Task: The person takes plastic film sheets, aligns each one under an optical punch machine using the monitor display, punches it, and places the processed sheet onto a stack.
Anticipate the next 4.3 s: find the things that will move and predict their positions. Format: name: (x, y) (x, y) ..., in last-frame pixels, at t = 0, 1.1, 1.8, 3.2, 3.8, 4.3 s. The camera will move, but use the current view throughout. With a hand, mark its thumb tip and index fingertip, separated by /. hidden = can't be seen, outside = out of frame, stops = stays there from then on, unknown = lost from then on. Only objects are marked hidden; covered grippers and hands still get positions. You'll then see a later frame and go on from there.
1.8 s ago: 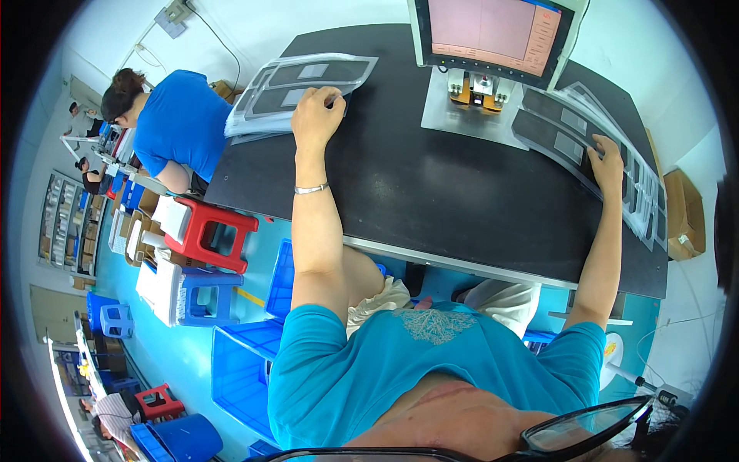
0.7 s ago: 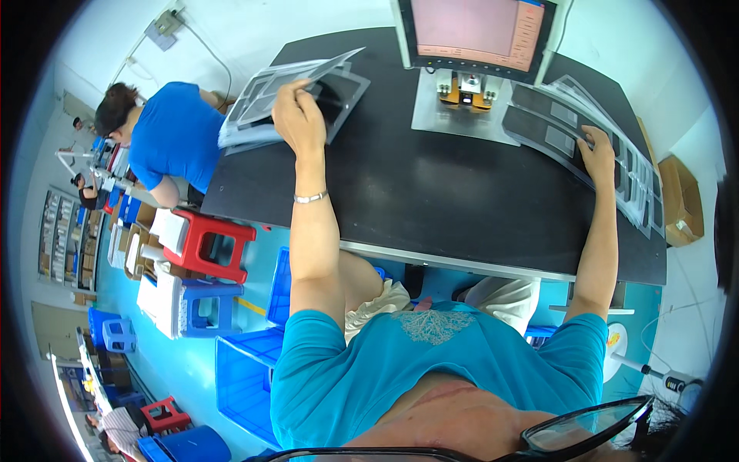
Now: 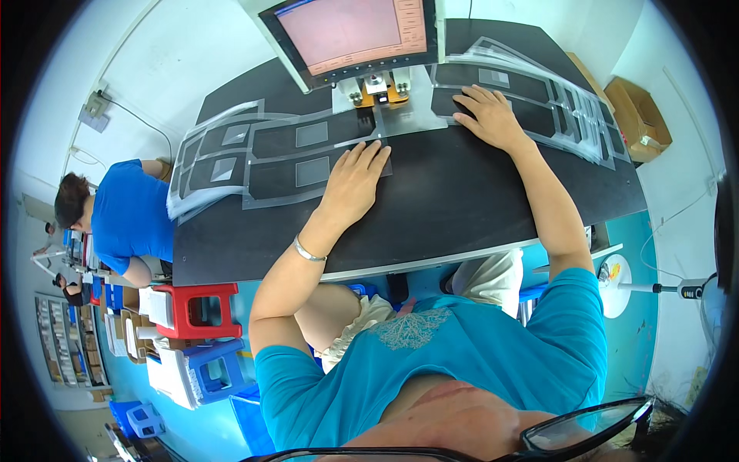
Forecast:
black-printed clear film sheet: (314, 154) (330, 147) (326, 133) (310, 123) (405, 154) (446, 126)
left hand: (371, 171)/(387, 147) (387, 169)/(396, 147) (387, 146)/(390, 123) (348, 134)/(356, 113) (424, 204)/(439, 175) (249, 193)/(262, 164)
right hand: (458, 115)/(458, 95) (461, 115)/(462, 97) (461, 115)/(462, 96) (465, 104)/(462, 90) (461, 120)/(456, 106) (505, 105)/(499, 91)

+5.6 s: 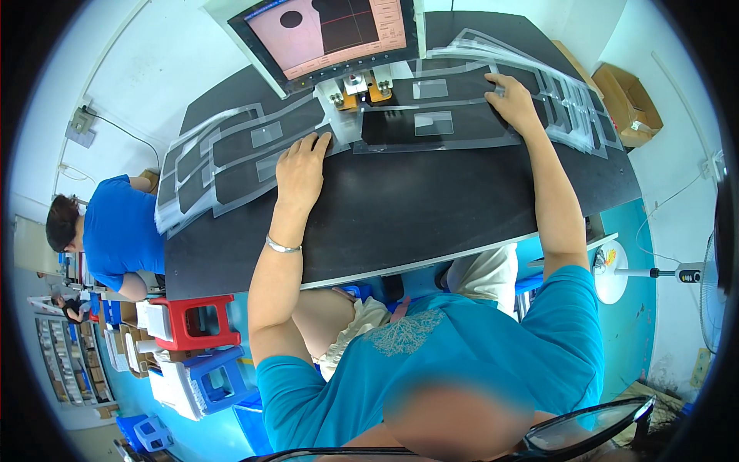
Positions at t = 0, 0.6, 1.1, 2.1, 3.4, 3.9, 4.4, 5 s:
black-printed clear film sheet: (432, 105) (430, 90) (433, 83) (432, 86) (496, 85) stops
black-printed clear film sheet: (268, 151) (271, 149) (270, 149) (270, 149) (313, 149) (305, 138) (301, 130) (296, 124)
left hand: (312, 157)/(327, 133) (313, 156)/(331, 133) (318, 155)/(330, 135) (318, 157)/(331, 135) (361, 170)/(378, 148) (367, 148)/(372, 125) (346, 147)/(356, 132) (333, 136)/(355, 114)
right hand: (488, 94)/(486, 74) (487, 83)/(490, 63) stops

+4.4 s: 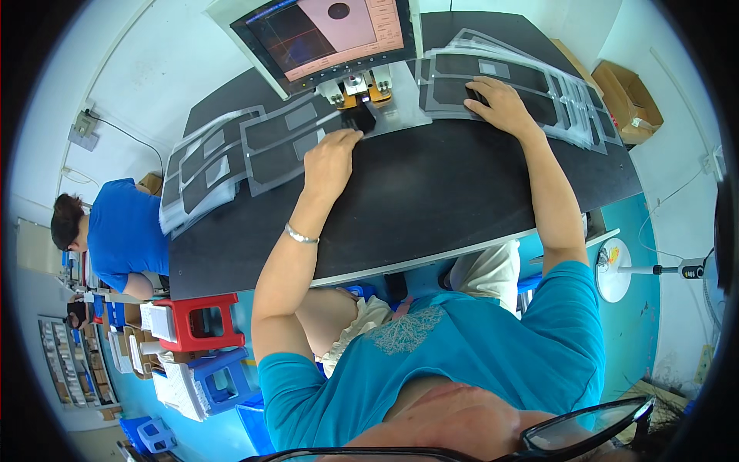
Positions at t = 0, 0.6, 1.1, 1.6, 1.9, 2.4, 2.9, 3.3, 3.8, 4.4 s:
black-printed clear film sheet: (303, 131) (298, 125) (297, 124) (384, 148) (430, 121) (432, 122) (432, 120) (433, 105) (431, 104) (434, 84)
black-printed clear film sheet: (215, 156) (215, 156) (215, 156) (215, 156) (215, 156) (224, 152) (244, 150) (263, 154) stops
left hand: (348, 147)/(357, 132) (335, 136)/(355, 115) (335, 133)/(347, 114) (399, 186)/(419, 162) (278, 170)/(293, 131) (271, 144)/(271, 129) (285, 147)/(295, 127) (308, 155)/(322, 134) stops

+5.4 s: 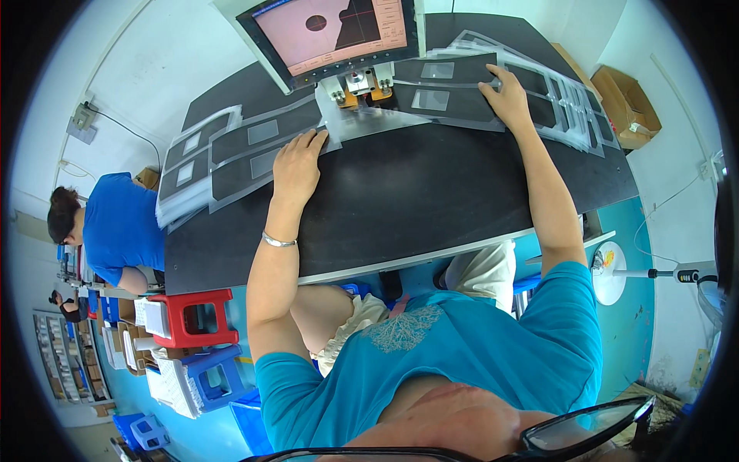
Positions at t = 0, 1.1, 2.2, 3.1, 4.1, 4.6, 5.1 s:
black-printed clear film sheet: (434, 84) (497, 82) stops
black-printed clear film sheet: (264, 148) (317, 148) (311, 131) (302, 117) (435, 120) stops
left hand: (307, 153)/(321, 130) (364, 168)/(380, 148) (340, 159)/(354, 142) (328, 137)/(344, 113) (241, 129)/(230, 119) (230, 155)/(216, 152) (208, 156)/(203, 149)
right hand: (482, 85)/(488, 65) (475, 103)/(476, 85) (476, 103)/(477, 83) (475, 101)/(476, 84) (494, 95)/(489, 87) stops

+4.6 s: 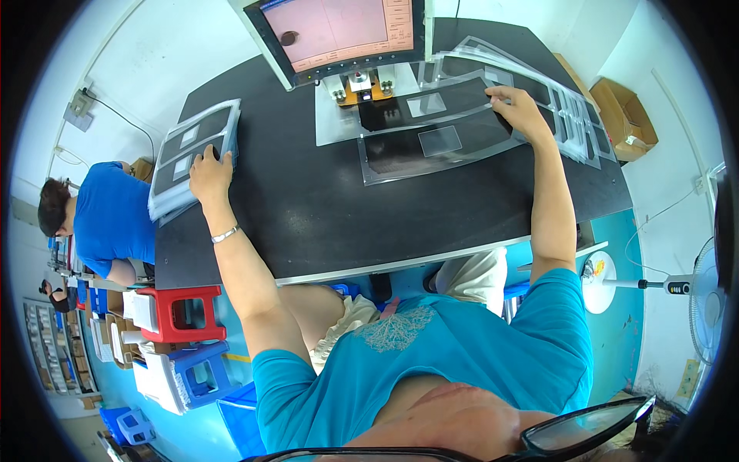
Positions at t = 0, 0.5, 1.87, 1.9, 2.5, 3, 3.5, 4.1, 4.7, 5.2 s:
black-printed clear film sheet: (433, 122) (434, 122) (432, 104) (432, 104) (433, 85) (434, 85) (485, 88) stops
black-printed clear film sheet: (186, 151) (189, 150) (269, 135) (269, 135) (269, 136) (269, 138) (306, 151) (319, 149) (312, 136) (311, 133)
left hand: (225, 151)/(210, 147) (203, 151)/(198, 143) (306, 148)/(325, 127) (306, 148)/(325, 127) (303, 150)/(325, 130) (303, 151)/(326, 131) (339, 173)/(365, 153) (350, 171)/(377, 150) (367, 146)/(368, 126) (366, 145)/(366, 123)
right hand: (494, 101)/(489, 92) (493, 101)/(489, 92) (490, 99)/(488, 82) (490, 98)/(488, 82) (490, 88)/(493, 70) (487, 83)/(494, 71) (535, 93)/(542, 79) (470, 95)/(472, 78) (454, 111)/(457, 90) (454, 109)/(456, 90)

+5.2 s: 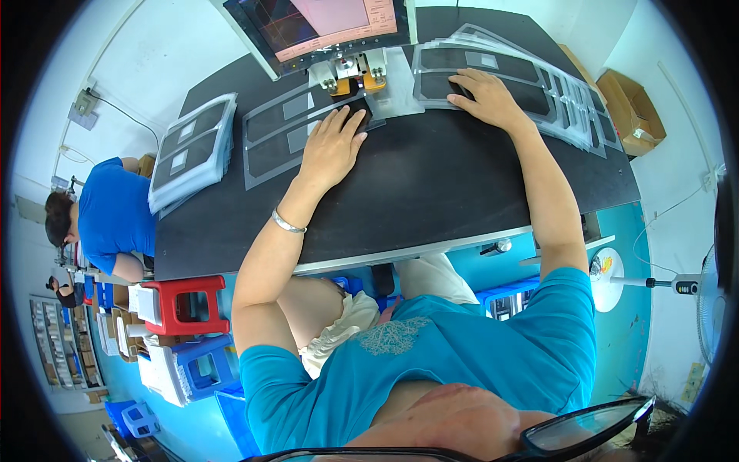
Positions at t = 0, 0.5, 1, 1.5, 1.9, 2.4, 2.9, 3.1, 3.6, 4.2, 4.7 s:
black-printed clear film sheet: (300, 121) (300, 117) (292, 107) (295, 108) (364, 144) (417, 109) (422, 107) (421, 106) (425, 93) (427, 91) (432, 86)
black-printed clear film sheet: (182, 146) (182, 146) (182, 146) (182, 146) (182, 146) (182, 146) (182, 146) (182, 146) (184, 144) (184, 141) (250, 117)
left hand: (361, 134)/(361, 111) (343, 133)/(349, 119) (322, 118)/(340, 96) (324, 114)/(340, 97) (396, 175)/(416, 155) (362, 114)/(355, 109) (346, 109)/(342, 102) (241, 122)/(226, 113) (211, 141)/(200, 145) (204, 132)/(199, 134) (298, 120)/(311, 104)
right hand: (452, 97)/(455, 77) (448, 95)/(451, 77) (443, 92)/(446, 75) (440, 84)/(442, 71) (407, 103)/(403, 96) (471, 83)/(468, 70) (479, 85)/(473, 73) (478, 88)/(472, 76) (483, 82)/(482, 66) stops

